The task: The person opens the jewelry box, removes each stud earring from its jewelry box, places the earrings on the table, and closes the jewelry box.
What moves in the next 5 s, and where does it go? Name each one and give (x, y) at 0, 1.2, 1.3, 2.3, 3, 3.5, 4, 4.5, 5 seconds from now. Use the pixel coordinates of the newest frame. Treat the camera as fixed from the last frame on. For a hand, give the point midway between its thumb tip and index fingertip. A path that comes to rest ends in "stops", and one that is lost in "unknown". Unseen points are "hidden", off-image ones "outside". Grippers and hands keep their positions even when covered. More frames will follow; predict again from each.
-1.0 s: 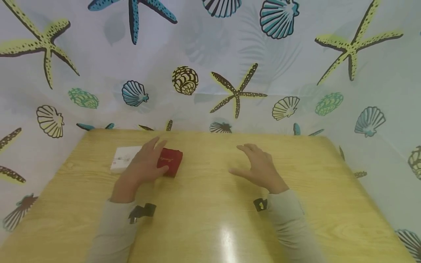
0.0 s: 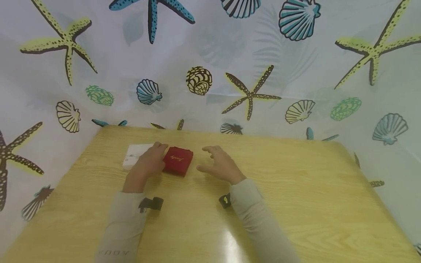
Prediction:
red jewelry box lid: (177, 159) (179, 159) (179, 158) (182, 158) (204, 171) (217, 188) (222, 195) stops
red jewelry box base with black insert: hidden (178, 171) (177, 171) (181, 171) (204, 184) (217, 202) (221, 209) stops
left hand: (168, 151) (171, 154) (171, 154) (175, 154) (193, 166) (203, 185) (211, 194) stops
right hand: (202, 156) (188, 162) (188, 162) (194, 159) (216, 171) (230, 186) (235, 194) (228, 190) (219, 192)

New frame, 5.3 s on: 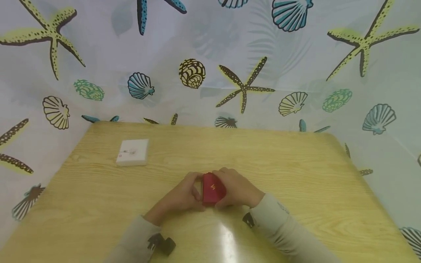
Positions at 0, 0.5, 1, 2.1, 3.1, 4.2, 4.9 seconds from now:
red jewelry box lid: (216, 187) (217, 187) (217, 187) (220, 184) (249, 166) (266, 160) (267, 162)
red jewelry box base with black insert: (214, 202) (214, 202) (214, 202) (215, 202) (218, 192) stops
right hand: (214, 188) (215, 187) (215, 187) (218, 184) (245, 166) (263, 159) (262, 161)

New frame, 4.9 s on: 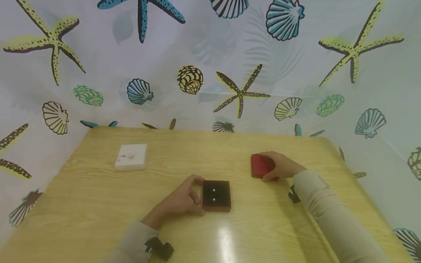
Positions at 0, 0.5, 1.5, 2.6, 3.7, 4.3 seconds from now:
right hand: (259, 164) (258, 161) (227, 177) (215, 187) stops

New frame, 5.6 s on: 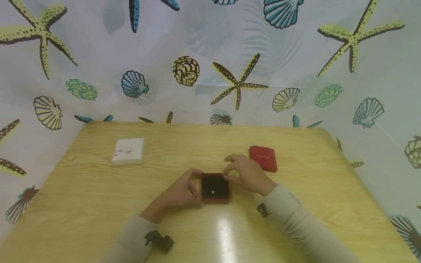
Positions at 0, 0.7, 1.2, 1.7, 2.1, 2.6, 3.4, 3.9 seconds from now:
small stud earring: (225, 177) (234, 175) (245, 175) (251, 175) (251, 175) (252, 175) hidden hidden
right hand: (226, 175) (235, 174) (246, 173) (251, 173) (252, 173) (252, 172) (240, 167) (221, 178)

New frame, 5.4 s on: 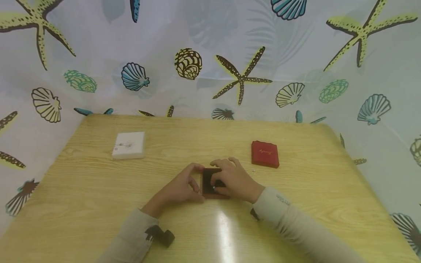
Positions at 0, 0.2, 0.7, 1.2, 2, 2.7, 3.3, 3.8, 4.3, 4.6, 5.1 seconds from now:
small stud earring: (214, 188) (214, 188) (215, 187) (216, 184) (245, 168) (259, 169) stops
right hand: (216, 185) (216, 185) (216, 184) (218, 182) (245, 168) (259, 168) (257, 169) (258, 169) (259, 153) (258, 149) (255, 153)

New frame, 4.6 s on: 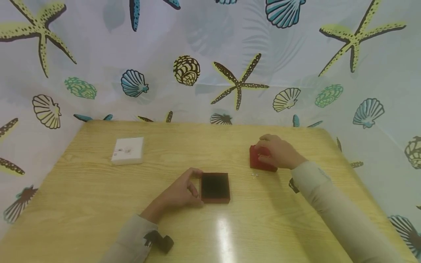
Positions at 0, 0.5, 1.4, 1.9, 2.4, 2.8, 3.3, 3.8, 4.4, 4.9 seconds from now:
red jewelry box lid: (263, 156) (263, 157) (262, 157) (263, 157) (254, 157) (243, 163) (230, 170) (219, 177) (215, 182) (214, 183)
right hand: (256, 153) (253, 157) (254, 157) (253, 156) (244, 157) (234, 161) (222, 169) (212, 176) (209, 181) (208, 182)

